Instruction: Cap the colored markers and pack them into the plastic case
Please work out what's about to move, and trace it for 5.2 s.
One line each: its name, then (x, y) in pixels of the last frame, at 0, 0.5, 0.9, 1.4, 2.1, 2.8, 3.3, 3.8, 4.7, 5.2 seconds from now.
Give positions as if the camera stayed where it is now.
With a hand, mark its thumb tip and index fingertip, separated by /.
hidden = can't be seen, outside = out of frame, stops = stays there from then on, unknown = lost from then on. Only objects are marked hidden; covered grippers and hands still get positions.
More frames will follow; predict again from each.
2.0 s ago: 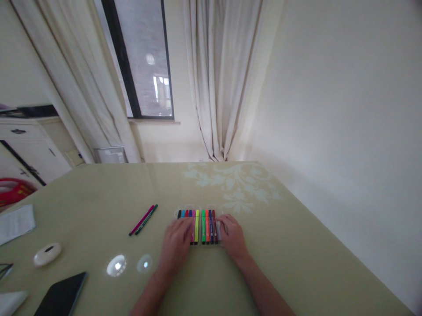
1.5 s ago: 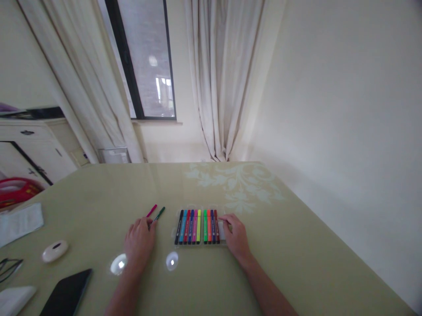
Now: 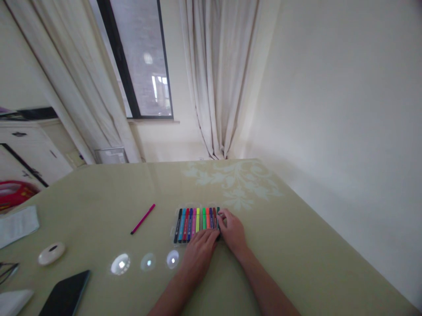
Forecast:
magenta marker: (143, 219) (143, 219) (143, 219) (143, 220) (214, 229) (219, 220) (223, 223) (223, 223) (224, 224) (229, 221)
left hand: (211, 241)/(219, 235) (212, 242)/(224, 234) (215, 244)/(225, 237) (144, 218)/(139, 219) (207, 240)/(216, 234) (214, 242)/(221, 229) (217, 245)/(227, 237) (218, 246)/(229, 237) (180, 218)/(179, 218) (186, 221)/(185, 217)
right hand: (220, 216)/(217, 215) (220, 217)/(217, 219) (219, 217)/(218, 224) (227, 209)/(225, 216) (214, 218)/(213, 209) (220, 213)/(220, 205) (224, 218)/(221, 212) (224, 218)/(220, 218) (225, 215)/(223, 215) (230, 211)/(229, 209)

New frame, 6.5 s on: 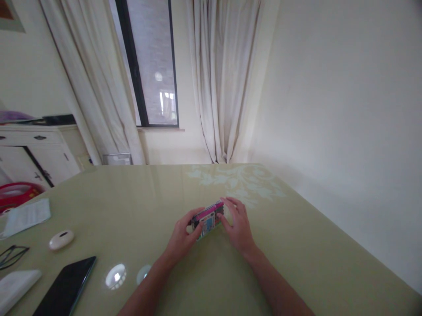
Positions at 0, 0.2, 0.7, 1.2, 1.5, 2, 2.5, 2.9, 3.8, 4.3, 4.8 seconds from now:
left hand: (203, 222)/(205, 211) (207, 226)/(209, 212) (210, 227)/(209, 216) (210, 225)/(210, 217) (210, 228)/(210, 218) (208, 228)/(210, 218) (208, 228)/(210, 217) (203, 224)/(204, 214) (204, 227)/(208, 213) (205, 228)/(206, 214) (204, 229)/(211, 213)
right hand: (220, 213)/(220, 199) (217, 220)/(207, 207) (214, 223)/(203, 212) (215, 225)/(202, 212) (213, 225)/(203, 215) (208, 226)/(203, 217) (208, 224)/(202, 217) (210, 222)/(211, 216) (211, 220)/(208, 213) (210, 220)/(208, 213) (224, 210)/(218, 207)

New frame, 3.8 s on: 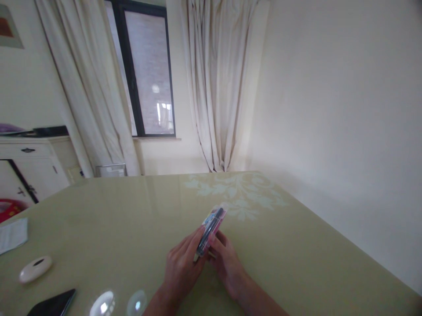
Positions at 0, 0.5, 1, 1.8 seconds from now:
right hand: (210, 237)/(206, 229) (208, 236)/(206, 229) (223, 224)/(216, 220) (226, 224)/(220, 222)

